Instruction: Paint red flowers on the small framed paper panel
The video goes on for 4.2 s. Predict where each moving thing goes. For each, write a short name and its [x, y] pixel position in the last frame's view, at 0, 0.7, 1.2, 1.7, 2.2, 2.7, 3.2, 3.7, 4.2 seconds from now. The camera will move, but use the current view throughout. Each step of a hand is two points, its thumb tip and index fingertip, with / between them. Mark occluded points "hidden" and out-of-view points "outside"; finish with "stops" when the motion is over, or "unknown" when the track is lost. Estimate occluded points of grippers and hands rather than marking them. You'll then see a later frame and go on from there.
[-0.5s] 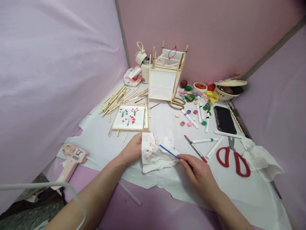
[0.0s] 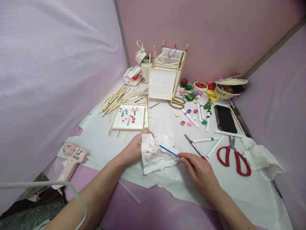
blue paintbrush: [169, 151] [171, 151] [179, 145] [177, 146] [174, 149] [173, 149] [174, 148] [177, 147] [174, 148]
paint-stained white tissue: [158, 153] [159, 155] [155, 148] [156, 148] [159, 149] [158, 149] [159, 148] [154, 146] [156, 146]
left hand: [156, 146]/[153, 142] [155, 149]/[154, 144] [152, 145]/[151, 138] [156, 144]/[150, 138] [159, 144]/[151, 136] [156, 141]/[146, 134] [158, 141]/[150, 133] [153, 137]/[149, 129] [156, 140]/[158, 135]
right hand: [184, 160]/[179, 156] [186, 157]/[184, 158] [193, 154]/[192, 155] [191, 155]/[189, 155] [188, 157]/[187, 157] [187, 158]/[187, 158] [187, 158]/[187, 158] [191, 157]/[191, 157] [188, 157]/[188, 158]

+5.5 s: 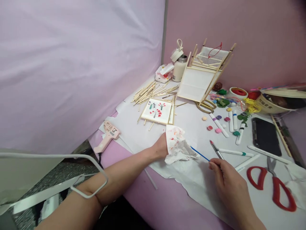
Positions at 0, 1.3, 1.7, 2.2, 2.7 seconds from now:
blue paintbrush: [199, 153] [209, 147] [208, 147] [204, 150] [209, 149]
paint-stained white tissue: [178, 144] [163, 121] [156, 135] [108, 140] [128, 119]
left hand: [183, 149]/[178, 144] [167, 123]/[163, 119] [151, 126]/[155, 128] [109, 145]/[101, 142] [127, 120]/[122, 120]
right hand: [212, 164]/[210, 165] [226, 162]/[222, 165] [223, 164]/[221, 165] [220, 167]/[219, 167] [226, 165]/[222, 167]

